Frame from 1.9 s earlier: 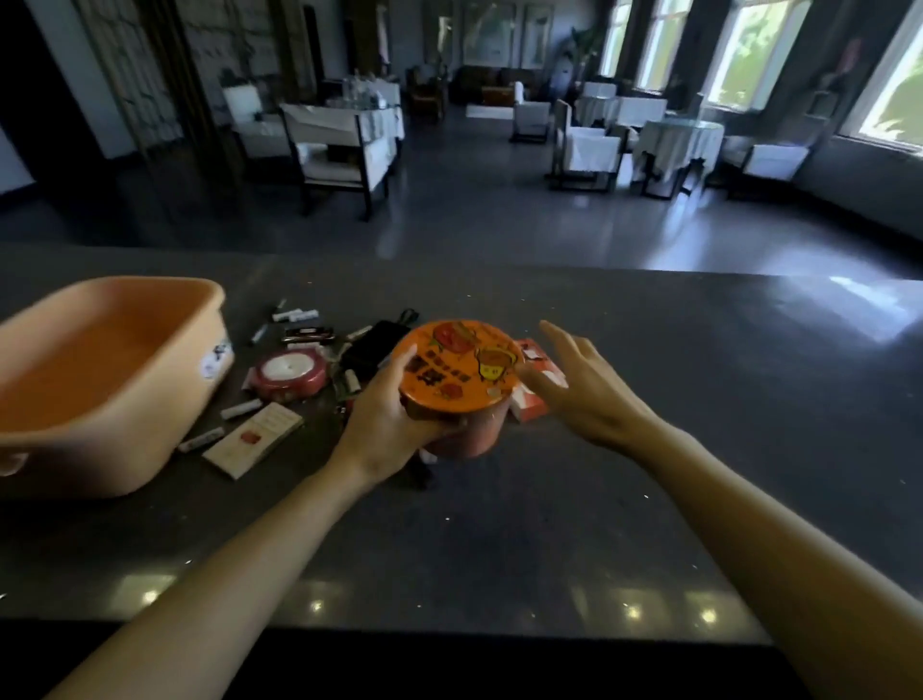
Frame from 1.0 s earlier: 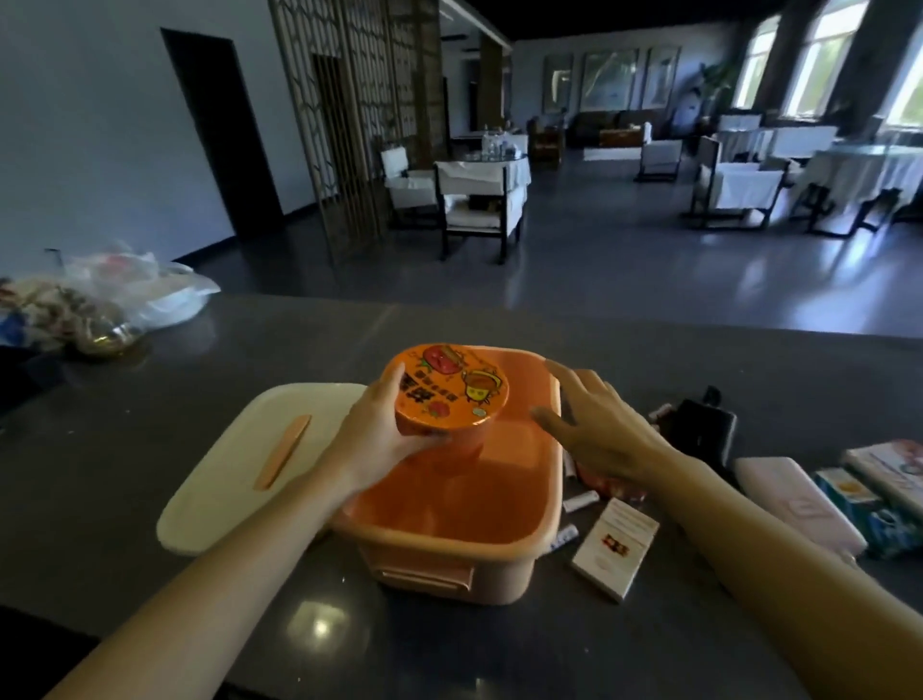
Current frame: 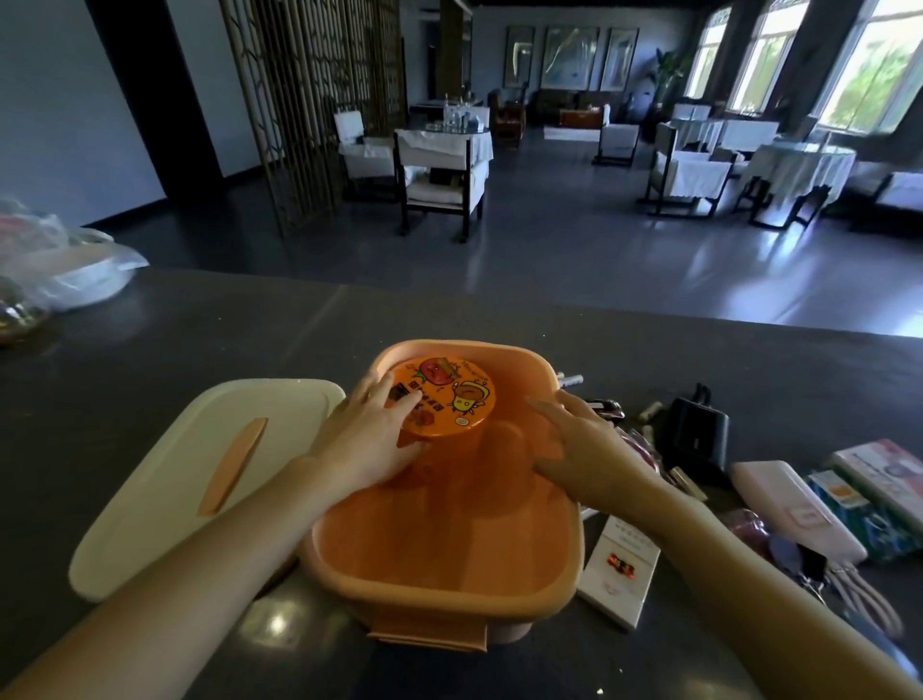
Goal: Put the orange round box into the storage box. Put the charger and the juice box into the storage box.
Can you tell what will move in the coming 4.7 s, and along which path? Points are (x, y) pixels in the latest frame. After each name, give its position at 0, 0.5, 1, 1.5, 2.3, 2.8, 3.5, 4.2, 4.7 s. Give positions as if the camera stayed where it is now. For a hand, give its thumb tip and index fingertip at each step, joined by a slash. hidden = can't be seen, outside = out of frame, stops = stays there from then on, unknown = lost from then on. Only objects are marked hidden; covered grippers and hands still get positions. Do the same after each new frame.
pink power bank: (795, 509) (795, 509) (795, 509) (807, 513) (808, 512) (833, 507) (803, 504) (812, 413) (493, 432)
green and blue striped box: (860, 514) (860, 514) (860, 514) (879, 514) (894, 479) (917, 485) (920, 482) (904, 414) (617, 408)
left hand: (434, 436)/(421, 376) (554, 413)/(526, 354) (849, 533)/(793, 437) (847, 571)/(778, 446) (865, 561)/(763, 440) (876, 563)/(796, 429) (829, 510)/(753, 453) (787, 399)/(763, 337) (475, 404)/(449, 338)
right hand: (527, 449)/(516, 400) (602, 440)/(605, 387) outside (884, 563)/(850, 456) (884, 531)/(853, 427) (905, 543)/(877, 434) (899, 535)/(885, 434) (884, 480)/(853, 357) (597, 481)/(599, 337)

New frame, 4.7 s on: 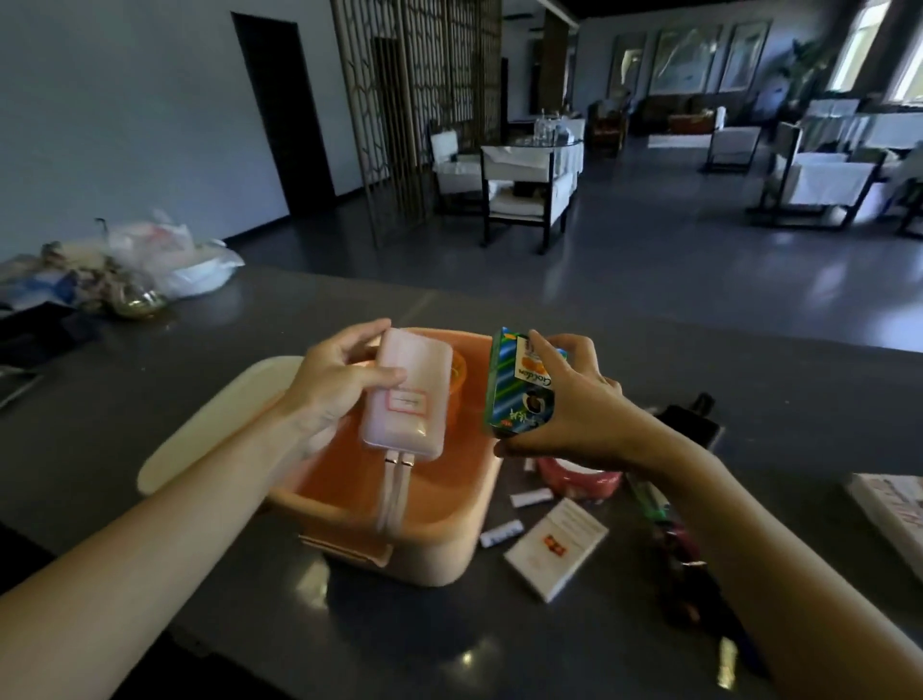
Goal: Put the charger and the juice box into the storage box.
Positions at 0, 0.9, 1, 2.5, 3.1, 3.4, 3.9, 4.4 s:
pink power bank: (408, 393) (400, 473) (409, 470) (412, 527) (450, 534) stops
green and blue striped box: (521, 382) (480, 372) (488, 368) (465, 343) (367, 416) (375, 440) (381, 513) (380, 512)
left hand: (406, 371)/(394, 316) (414, 441)/(445, 427) (420, 441)/(455, 422) (398, 498)/(442, 452) (358, 413)/(378, 377) (376, 411)/(382, 371) (339, 418)/(349, 375) (365, 412)/(368, 364)
right hand: (493, 445)/(528, 322) (456, 426)/(505, 327) (464, 422)/(514, 325) (436, 378)/(492, 307) (333, 464)/(407, 358) (390, 486)/(384, 368) (395, 513)/(411, 478) (447, 419)/(442, 377)

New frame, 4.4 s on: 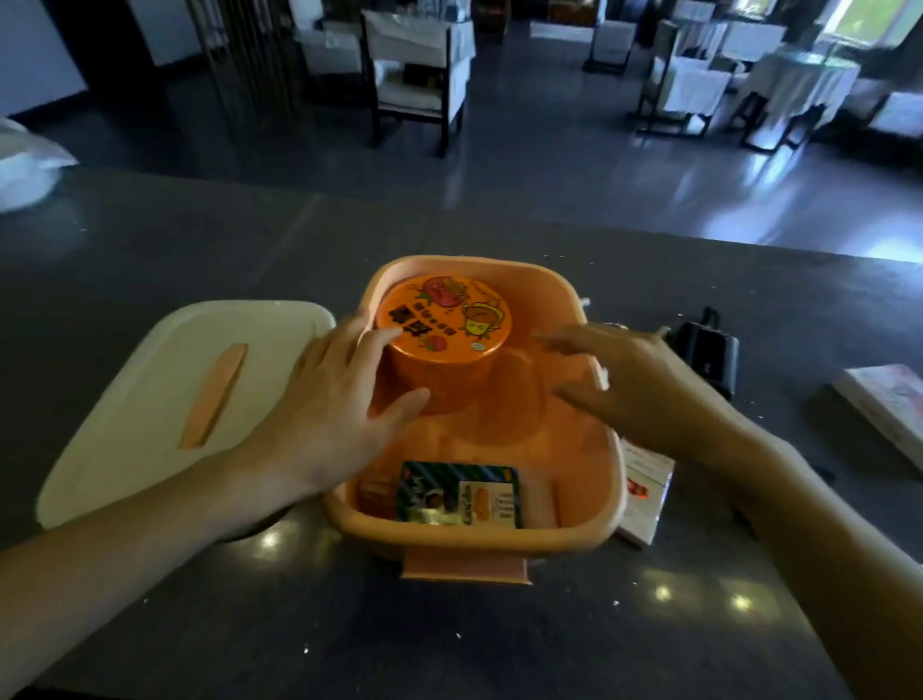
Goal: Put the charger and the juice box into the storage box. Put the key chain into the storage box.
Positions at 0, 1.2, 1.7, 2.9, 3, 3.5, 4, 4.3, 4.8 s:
dark blue key chain with keys: (801, 497) (801, 497) (791, 499) (568, 320) (566, 331) (543, 360) (525, 374) (496, 389) (505, 424)
small dark red glossy bottle: hidden (755, 460) (724, 467) (496, 407) (497, 419) (431, 430) (421, 426) stops
left hand: (439, 384)/(405, 313) (790, 520)/(765, 423) (731, 493)/(736, 424) (509, 431)/(504, 362) (495, 431)/(503, 374) (420, 436)/(423, 406) (431, 432)/(432, 389) (400, 391)/(393, 319) (406, 366)/(388, 305)
right hand: (544, 379)/(525, 324) (825, 452)/(793, 400) (794, 507)/(758, 449) (558, 327)/(548, 260) (557, 340)/(550, 275) (527, 367)/(516, 311) (508, 383)/(498, 325) (478, 400)/(469, 340) (499, 433)/(490, 396)

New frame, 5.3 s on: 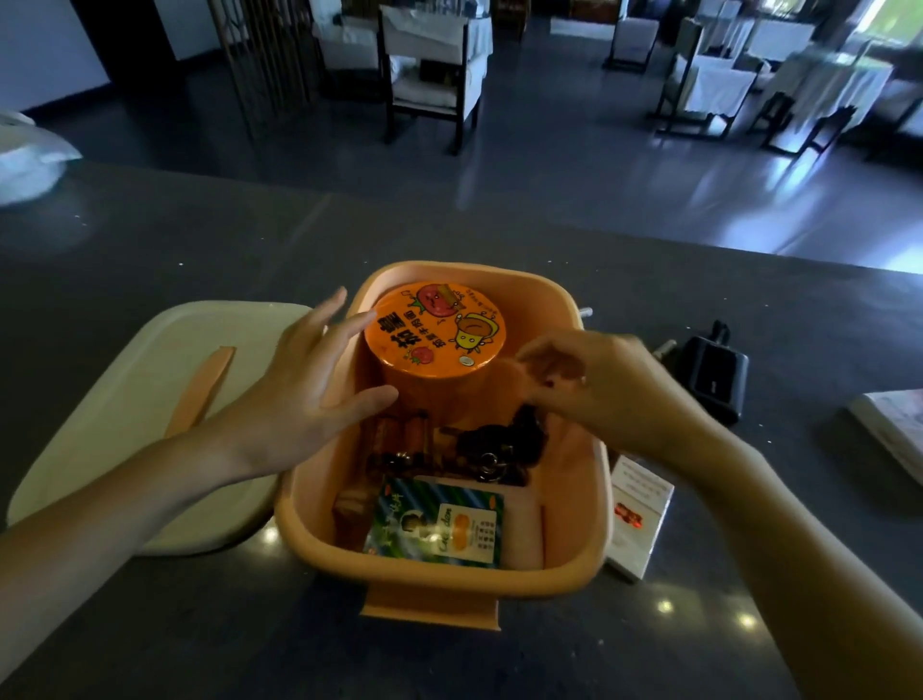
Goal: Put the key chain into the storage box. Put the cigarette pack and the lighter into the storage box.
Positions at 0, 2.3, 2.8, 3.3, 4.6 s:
white cigarette pack: (636, 517) hidden hidden (423, 487) (435, 527)
small white battery: hidden (715, 385) (557, 385) (547, 390) hidden
right hand: (518, 390)/(510, 358) (713, 415)/(690, 347) (547, 425)/(526, 331) (533, 423)/(526, 337) (512, 484)/(495, 420)

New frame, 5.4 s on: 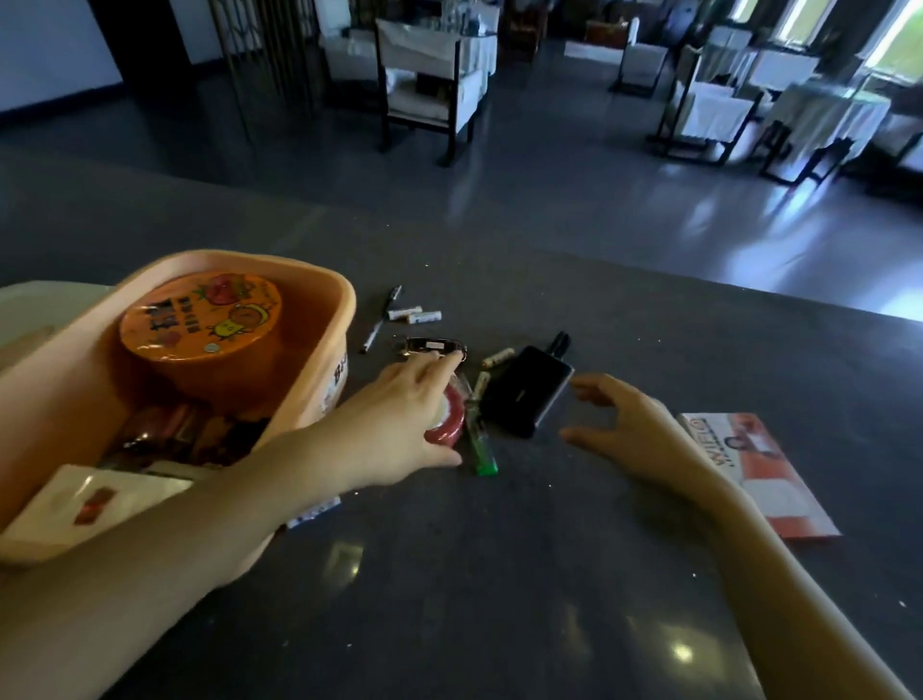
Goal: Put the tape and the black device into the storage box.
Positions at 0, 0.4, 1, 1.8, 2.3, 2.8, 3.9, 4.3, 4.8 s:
red tape roll in clear wrap: (446, 414) (433, 412) (429, 411) (234, 271) (22, 262) (76, 284) (127, 453) (194, 401) (279, 349)
black power bank: (526, 390) (528, 387) (521, 387) (429, 316) (82, 433) (105, 422) (160, 419) stops
left hand: (469, 455)/(467, 340) (433, 457)/(446, 351) (434, 454)/(443, 342) (255, 340)/(222, 161) (29, 324)/(10, 167) (68, 341)/(69, 194) (71, 446)/(174, 335) (110, 344)/(145, 275) (119, 342)/(140, 269)
right hand: (557, 431)/(567, 374) (520, 419)/(551, 332) (502, 422)/(540, 329) (393, 381)/(452, 224) outside/(75, 336) (62, 441)/(112, 406) (84, 512)/(166, 378) (127, 457)/(200, 358) (249, 381)/(267, 284)

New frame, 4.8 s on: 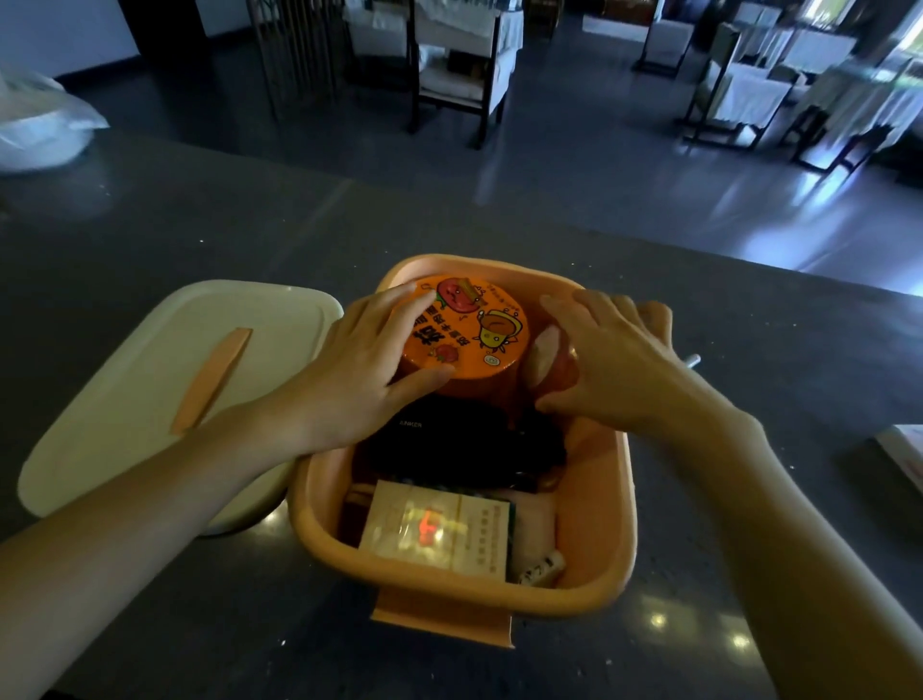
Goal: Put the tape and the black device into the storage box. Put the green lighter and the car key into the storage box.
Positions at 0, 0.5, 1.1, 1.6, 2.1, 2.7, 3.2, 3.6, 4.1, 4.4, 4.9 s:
red tape roll in clear wrap: (549, 364) (550, 345) stops
green lighter: (704, 447) (704, 447) (704, 447) (704, 447) (693, 467) (712, 381) (606, 351) (449, 424) (462, 431) (506, 463) (547, 526)
black and red car-shaped key: (634, 357) (634, 357) (634, 357) (634, 357) (634, 357) (638, 359) (689, 290) (545, 388) (536, 441) (548, 476) (548, 476)
left hand: (457, 364)/(436, 283) (438, 327)/(422, 270) (738, 418)/(726, 343) (752, 496)/(711, 404) (734, 498)/(682, 411) (755, 420)/(681, 301) (662, 419)/(575, 245) (470, 499)/(485, 340) (480, 500)/(503, 348) (526, 530)/(540, 381) (551, 488)/(550, 380)
right hand: (534, 398)/(539, 297) (544, 368)/(566, 289) (756, 418)/(757, 367) (810, 466)/(785, 424) (702, 381)/(685, 351) (639, 367)/(631, 332) (707, 300)/(680, 241) (545, 410)/(550, 357) (506, 451)/(557, 406) (604, 398)/(610, 373) (638, 412)/(639, 389)

